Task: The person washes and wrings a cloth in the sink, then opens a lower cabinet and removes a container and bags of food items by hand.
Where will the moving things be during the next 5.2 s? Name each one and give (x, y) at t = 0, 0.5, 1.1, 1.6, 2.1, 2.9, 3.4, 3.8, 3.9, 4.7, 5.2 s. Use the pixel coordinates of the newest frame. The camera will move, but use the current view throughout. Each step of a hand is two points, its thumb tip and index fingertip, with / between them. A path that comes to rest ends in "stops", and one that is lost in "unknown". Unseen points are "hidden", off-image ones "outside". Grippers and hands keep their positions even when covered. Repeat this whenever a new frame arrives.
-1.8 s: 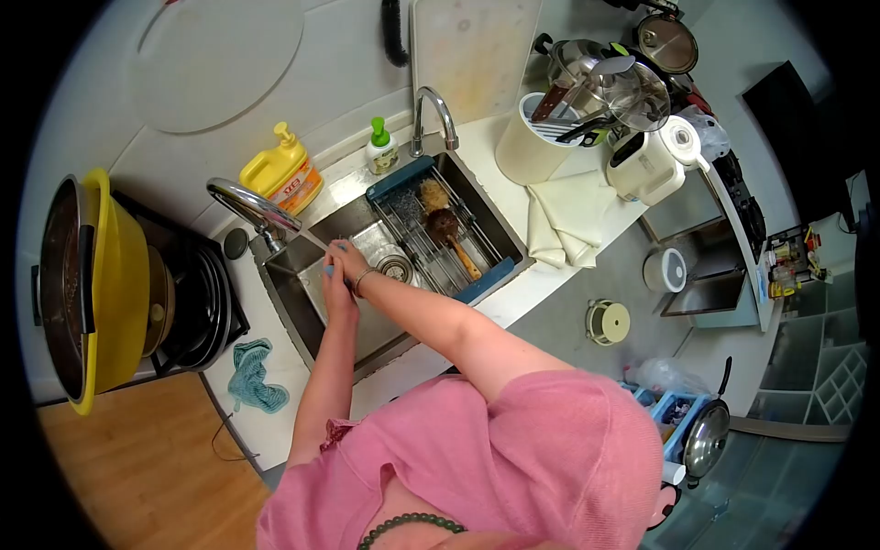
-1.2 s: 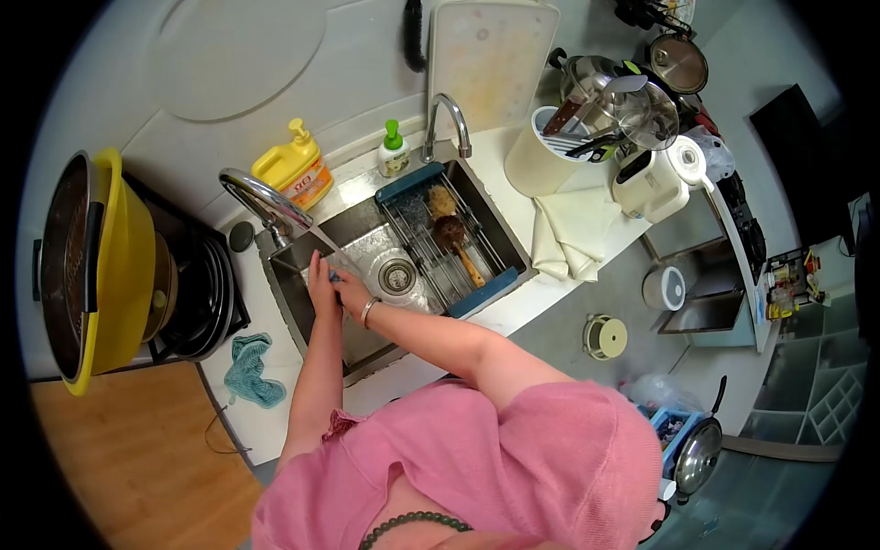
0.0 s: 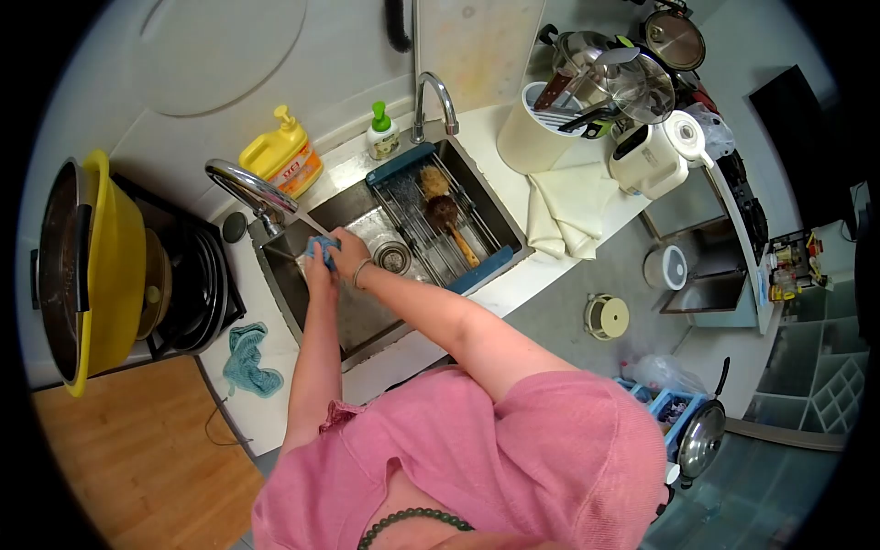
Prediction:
blue cleaning cloth: (322, 250) (332, 253) (342, 261) (325, 253) (340, 247) (334, 257) (331, 256) (328, 255) (329, 255) (334, 255) (342, 245)
left hand: (314, 242)/(319, 238) (307, 238)/(315, 237) (339, 265)/(333, 258) (337, 249)/(332, 246) (318, 258)/(319, 254) (334, 254)/(329, 240) (325, 249)/(321, 238) (327, 257)/(320, 239) (323, 251)/(320, 236) (311, 234)/(313, 231) (329, 257)/(326, 251)
right hand: (327, 243)/(332, 242) (354, 244)/(350, 243) (334, 242)/(338, 240) (337, 240)/(337, 250) (337, 223)/(334, 231) (332, 234)/(333, 237) (325, 239)/(319, 239) (324, 240)/(315, 245) (317, 246)/(311, 256) (334, 236)/(335, 243) (338, 215)/(336, 224)

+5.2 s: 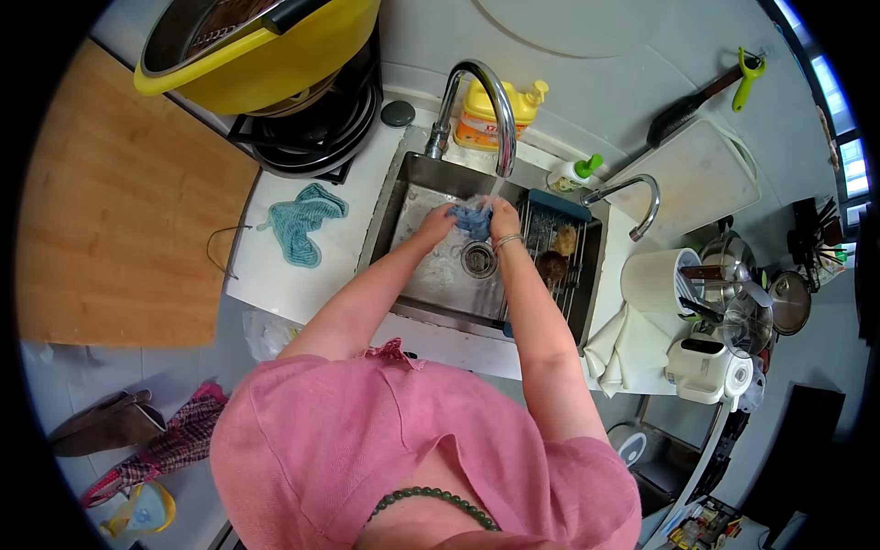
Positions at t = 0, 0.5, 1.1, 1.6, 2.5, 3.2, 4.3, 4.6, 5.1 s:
blue cleaning cloth: (473, 220) (479, 227) (448, 224) (467, 222) hidden (480, 201) (465, 265) (477, 258) (478, 263)
left hand: (455, 218)/(455, 211) (479, 209)/(481, 208) (485, 208)/(480, 203) (462, 214)/(453, 206) (469, 201)/(474, 212) (436, 152)/(433, 147) (454, 252)/(455, 241) (466, 269)/(461, 263) (464, 273)/(496, 270)
right hand: (494, 197)/(484, 201) (482, 198)/(482, 193) (494, 210)/(495, 202) (487, 210)/(486, 221) (480, 206)/(481, 219) (475, 209)/(484, 206) (464, 270)/(462, 270) (463, 257)/(461, 255) (454, 269)/(456, 270)

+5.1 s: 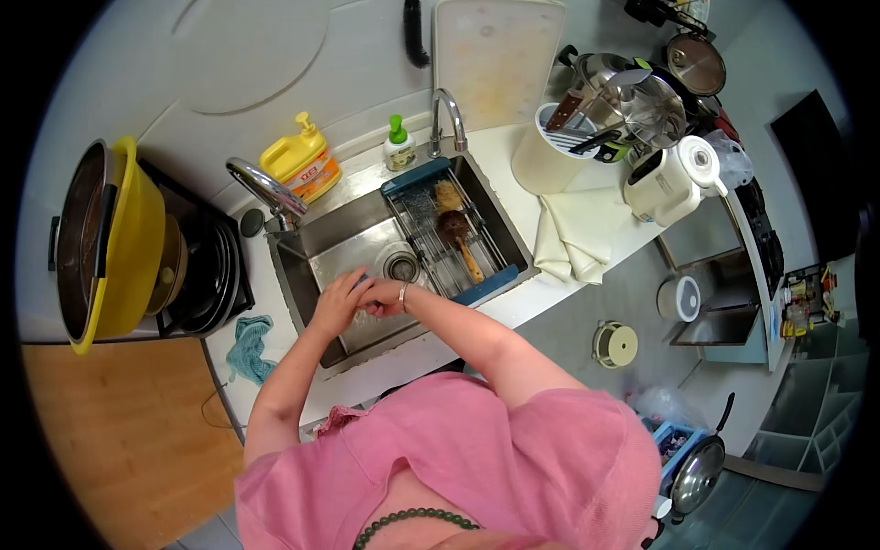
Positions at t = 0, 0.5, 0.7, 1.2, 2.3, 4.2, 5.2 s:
blue cleaning cloth: (363, 282) hidden hidden hidden (402, 282) (398, 299) (393, 351)
left hand: (357, 298)/(372, 277) (370, 301)/(367, 293) (377, 298)/(372, 288) (374, 309)/(390, 287) (404, 291)/(401, 272) (353, 310)/(353, 304) (392, 326)/(390, 329)
right hand: (355, 300)/(358, 300) (374, 302)/(374, 299) (381, 297)/(371, 290) (366, 321)/(378, 317) (413, 299)/(419, 296) (385, 311)/(390, 300) (412, 346)/(417, 341)

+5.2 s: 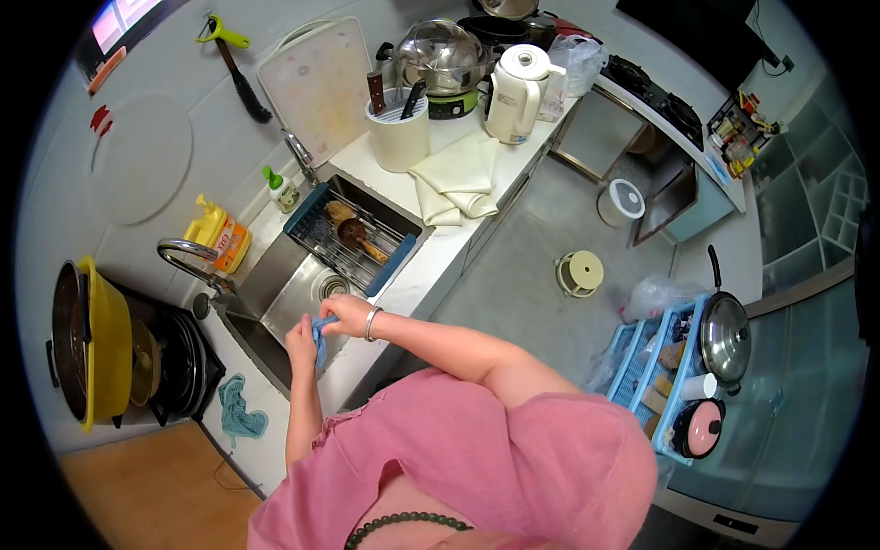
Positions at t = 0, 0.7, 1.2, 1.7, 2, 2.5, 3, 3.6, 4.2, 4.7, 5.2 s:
blue cleaning cloth: (320, 337) (389, 268) (389, 268) (398, 275) (368, 282) (396, 280) (412, 285) (396, 281) (453, 260) (574, 244) (617, 253)
left hand: (313, 318)/(316, 324) (352, 256)/(368, 255) (350, 274)/(351, 284) (375, 271)/(373, 267) (380, 257)/(379, 260) (389, 248)/(391, 228) (440, 264)/(439, 245) (366, 253)/(388, 255) (555, 278)/(546, 219) (572, 245)/(568, 222) (614, 245)/(614, 234)
right hand: (327, 323)/(330, 317) (414, 261)/(411, 249) (416, 216)/(405, 240) (408, 247)/(414, 256) (386, 299)/(398, 293) (380, 211)/(364, 205) (407, 242)/(402, 230) (401, 286)/(386, 273) (479, 253)/(465, 229) (566, 224)/(555, 209) (604, 233)/(601, 239)

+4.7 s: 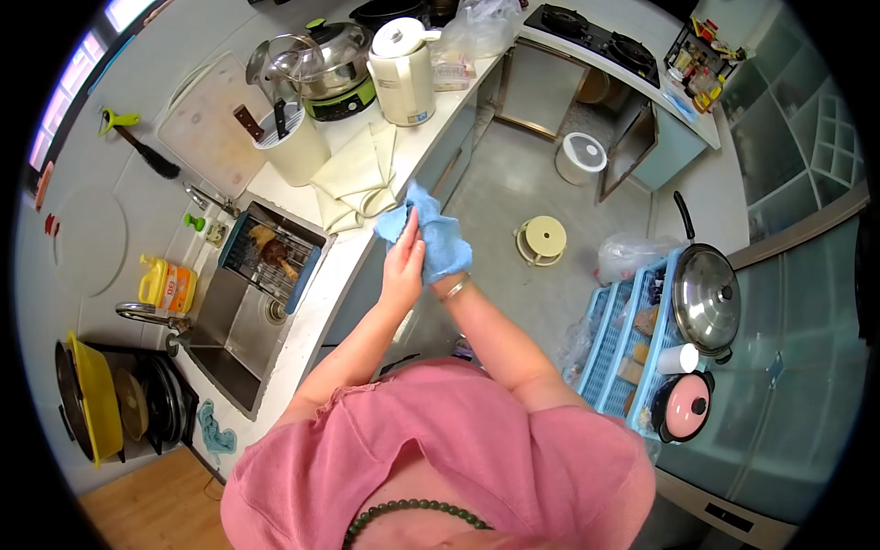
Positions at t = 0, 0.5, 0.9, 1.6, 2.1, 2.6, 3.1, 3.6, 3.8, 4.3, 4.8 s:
blue cleaning cloth: (433, 236) (507, 232) (522, 234) (566, 169) (550, 131) (577, 138) (564, 89) (561, 80) (555, 69) (548, 60) (577, 68)
left hand: (421, 242)/(418, 215) (489, 226)/(492, 212) (519, 199)/(530, 185) (563, 118)/(570, 122) (564, 118)/(579, 123) (583, 119)/(595, 126) (584, 76)/(583, 80) (573, 76)/(572, 70) (569, 50)/(568, 51) (560, 47)/(557, 39) (576, 62)/(574, 59)
right hand: (413, 218)/(406, 201) (488, 211)/(486, 219) (500, 207)/(503, 197) (569, 154)/(559, 147) (567, 127)/(571, 119) (598, 124)/(584, 122) (591, 103)/(586, 109) (580, 64)/(569, 65) (574, 62)/(563, 64) (563, 46)/(552, 49) (599, 52)/(594, 58)

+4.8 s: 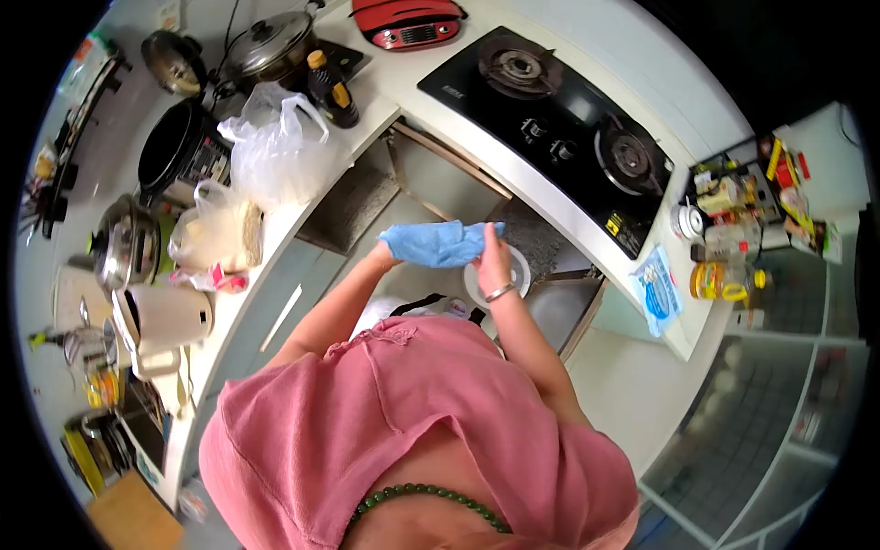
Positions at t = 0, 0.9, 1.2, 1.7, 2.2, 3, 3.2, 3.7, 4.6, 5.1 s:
blue cleaning cloth: (439, 243) (453, 237) (495, 227) (549, 204) (554, 201) stops
left hand: (424, 247)/(430, 233) (452, 243)/(453, 228) (475, 236)/(476, 220) (389, 283)/(386, 277) (369, 308)/(368, 303) (315, 356)/(315, 354) (303, 373)/(309, 376) (351, 360)/(354, 361) (388, 258)/(393, 245) (350, 268)/(345, 253)
right hand: (492, 223)/(478, 232) (464, 251)/(478, 217) (500, 234)/(507, 216) (553, 215)/(554, 199) (563, 211)/(560, 193) (440, 381)/(445, 382) (435, 394)/(438, 396) (427, 327)/(429, 327) (400, 247)/(395, 236) (391, 265)/(386, 247)

